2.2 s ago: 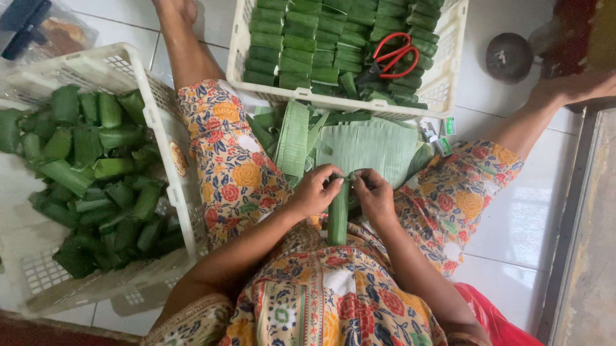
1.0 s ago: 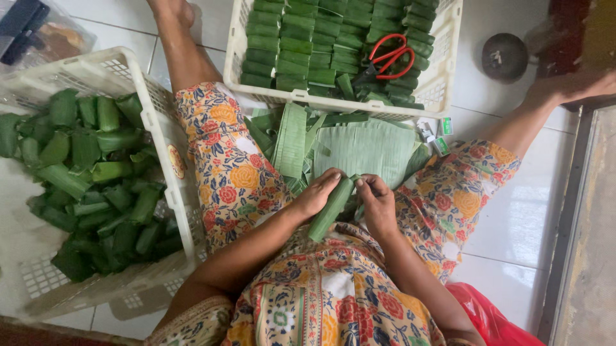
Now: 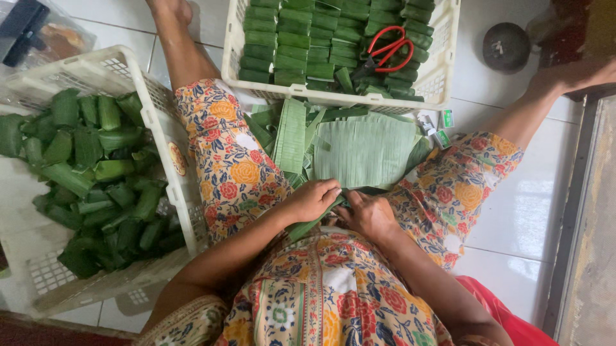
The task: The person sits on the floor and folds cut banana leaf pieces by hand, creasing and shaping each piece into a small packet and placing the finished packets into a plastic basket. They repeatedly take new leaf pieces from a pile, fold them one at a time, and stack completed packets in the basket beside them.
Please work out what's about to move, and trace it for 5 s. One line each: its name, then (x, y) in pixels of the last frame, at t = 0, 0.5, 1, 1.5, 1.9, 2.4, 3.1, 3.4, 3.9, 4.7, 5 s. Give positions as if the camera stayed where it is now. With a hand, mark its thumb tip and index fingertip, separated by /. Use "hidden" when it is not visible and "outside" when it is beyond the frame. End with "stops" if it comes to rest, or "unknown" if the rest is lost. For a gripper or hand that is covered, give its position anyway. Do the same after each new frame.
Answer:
rolled banana leaf packet: (314, 217) (330, 196) (343, 195) (340, 213) (336, 222) (336, 220) (329, 207) (323, 212) (322, 217) hidden hidden
small teal stapler: (346, 201) (379, 185) (367, 200) hidden hidden hidden (350, 222) (348, 210) (343, 206) (347, 201) (353, 194)
left hand: (339, 192)/(336, 192) (326, 168)/(341, 167) (346, 194)/(343, 165) (337, 192)/(344, 183) (340, 199)/(339, 191) (344, 204)/(337, 195) (332, 178)/(338, 184) (334, 190)/(333, 190) (336, 196)/(334, 196) (261, 120)/(247, 109) (303, 135)/(279, 103)
right hand: (337, 211)/(350, 198) (363, 185)/(369, 166) (357, 201)/(361, 195) (356, 190)/(356, 189) (346, 208)/(348, 199) (350, 203)/(350, 197) (350, 198)/(347, 189) (335, 216)/(345, 189) (338, 212)/(347, 200) (339, 205)/(347, 188) (350, 201)/(351, 177)

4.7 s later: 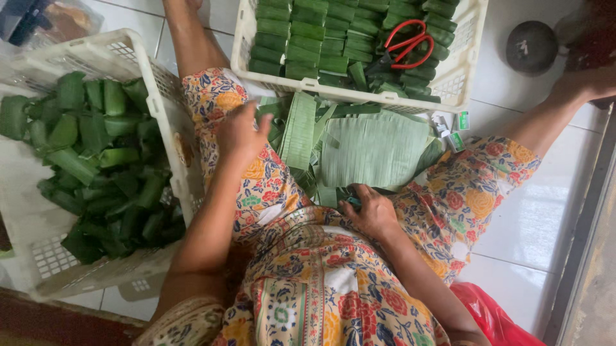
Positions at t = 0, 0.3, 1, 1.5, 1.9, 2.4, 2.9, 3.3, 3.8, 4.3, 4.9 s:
small teal stapler: (352, 200) (359, 194) (359, 150) (357, 169) (376, 147) (363, 151) hidden hidden hidden hidden hidden
narrow banana leaf strip: (298, 131) (304, 130) (326, 136) (341, 149) (324, 138) (334, 147) (354, 145) (338, 154) (338, 160) (337, 156) (340, 178)
pale banana leaf strip: hidden hidden hidden (328, 117) (312, 120) (288, 125) stops
small dark green leaf roll: (358, 77) (358, 77) (358, 77) (358, 77) (358, 77) (358, 77) (358, 77) (358, 77) hidden hidden (344, 154)
left hand: (270, 113)/(256, 100) (311, 129)/(288, 95) (319, 125)/(313, 120) (325, 130)/(323, 136) (316, 120)/(317, 121) (327, 131)/(329, 131) (324, 125)/(313, 115) (340, 139)/(344, 140) (342, 147)/(333, 153) (342, 144)/(334, 146) (339, 135)/(350, 138)
right hand: (344, 203)/(353, 187) (356, 200)/(358, 176) (343, 147)/(347, 140) (349, 138)/(354, 148) (366, 137)/(373, 126) (351, 143)/(347, 142) (367, 143)/(366, 142) (352, 156)/(352, 158) (339, 60)/(336, 54) (326, 84)/(332, 63) (354, 165)/(351, 146)

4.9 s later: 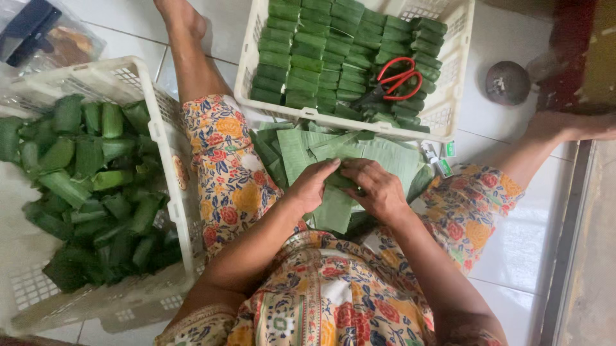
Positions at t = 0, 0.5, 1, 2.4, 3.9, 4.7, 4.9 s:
small teal stapler: hidden hidden hidden (379, 201) (377, 186) hidden hidden
wide banana leaf wrapper: (385, 161) (385, 161) (385, 161) (363, 178) (365, 185) (353, 205) (355, 207)
small dark green leaf roll: (341, 179) (345, 183) (339, 182) (375, 174) (363, 175) hidden hidden
left hand: (334, 160)/(344, 163) (341, 176)/(343, 172) (334, 186)/(340, 184) (325, 168)/(323, 158) (345, 168)/(349, 164) (347, 197)/(344, 174) (348, 201)/(340, 168)
right hand: (349, 190)/(347, 171) (355, 214)/(354, 203) (342, 214)/(342, 196) (376, 168)/(376, 169) (361, 181)/(367, 175) (340, 212)/(349, 190) (338, 211)/(351, 187)

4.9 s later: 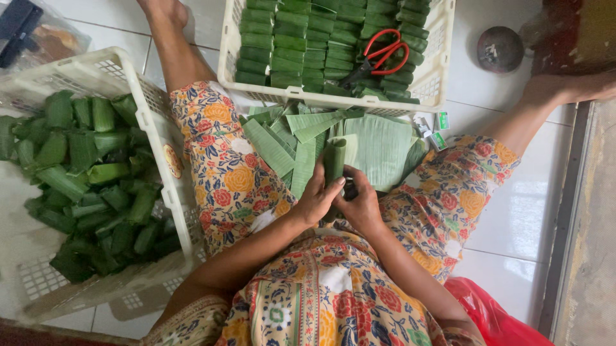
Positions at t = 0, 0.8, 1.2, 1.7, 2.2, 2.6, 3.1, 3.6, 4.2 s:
small teal stapler: hidden hidden hidden hidden hidden hidden (346, 206) (354, 190) (357, 204)
wide banana leaf wrapper: (334, 173) (336, 198) (331, 209) (333, 210) (334, 207) (317, 211) (313, 221) (313, 213) (329, 173)
left hand: (341, 180)/(332, 147) (339, 167)/(337, 165) (329, 179)/(332, 176) (336, 187)/(331, 175) (328, 172)/(338, 179) (330, 178)/(335, 182) (335, 194)/(334, 194) (332, 182)/(337, 187) (337, 182)/(327, 154)
right hand: (333, 191)/(345, 166) (345, 171)/(345, 166) (346, 180)/(344, 175) (346, 186)/(344, 181) (351, 176)/(350, 177) (343, 204)/(351, 191) (336, 215)/(349, 196) (343, 196)/(348, 171) (345, 206)/(352, 191)

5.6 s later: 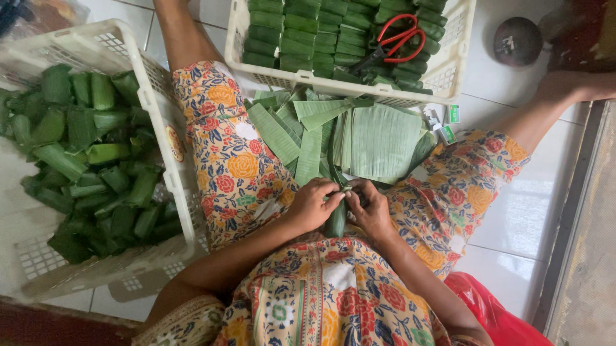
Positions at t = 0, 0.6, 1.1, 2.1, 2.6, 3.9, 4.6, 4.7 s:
small teal stapler: hidden (350, 218) (346, 202) (376, 164) hidden hidden (354, 131) (352, 133)
wide banana leaf wrapper: (336, 213) (327, 203) (324, 207) (119, 109) (68, 80) stops
narrow banana leaf strip: (309, 155) (309, 155) (309, 155) (309, 155) (314, 145) (284, 119) (327, 156) (325, 156)
left hand: (342, 196)/(337, 189) (334, 177)/(338, 182) (335, 186)/(335, 185) (109, 142)/(149, 109) (305, 142)/(305, 142) (285, 114)/(286, 98) (326, 141)/(328, 132) (328, 141)/(333, 131)
right hand: (350, 193)/(352, 188) (345, 197)/(343, 183) (335, 208)/(346, 187) (366, 161)/(369, 154) (307, 166)/(326, 154) (326, 145)/(323, 137) (339, 137)/(344, 131) (343, 136)/(346, 127)

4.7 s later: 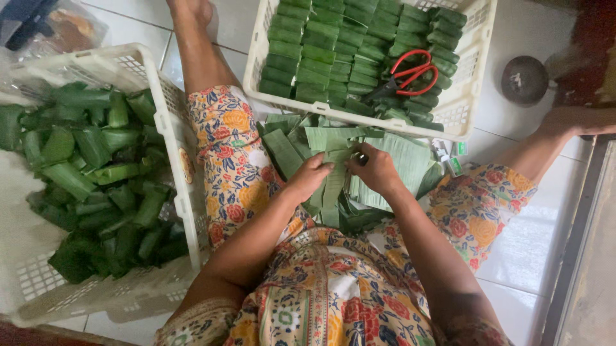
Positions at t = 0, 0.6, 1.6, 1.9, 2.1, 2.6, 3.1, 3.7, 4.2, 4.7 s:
small teal stapler: (360, 159) hidden hidden hidden hidden hidden hidden (396, 182) (397, 177) (399, 188)
narrow banana leaf strip: (334, 183) (339, 169) (340, 189) (342, 184) (346, 182) (336, 180) hidden hidden hidden hidden
small dark green leaf roll: hidden hidden (342, 165) (343, 160) (350, 169) (342, 166) (346, 178) (389, 160) (386, 161) (400, 157)
wide pale banana leaf sheet: (399, 165) (399, 165) (399, 165) (399, 165) (399, 165) (399, 165) (399, 165) (399, 165) (384, 168) (371, 170)
left hand: (335, 164)/(340, 154) (338, 169)/(347, 163) (337, 150)/(345, 155) (339, 152)/(339, 153) (341, 152)/(347, 155) (342, 165)/(346, 164) (348, 182)/(346, 175) (357, 156)/(356, 153) (363, 151)/(355, 153) (350, 158)/(352, 146)
right hand: (351, 161)/(355, 152) (382, 41)/(379, 24) (344, 174)/(348, 158) (362, 181)/(361, 170) (357, 183)/(361, 176) (343, 190)/(344, 175) (349, 190)/(358, 171) (389, 160)/(395, 153) (386, 159)/(394, 151) (400, 156)/(406, 150)

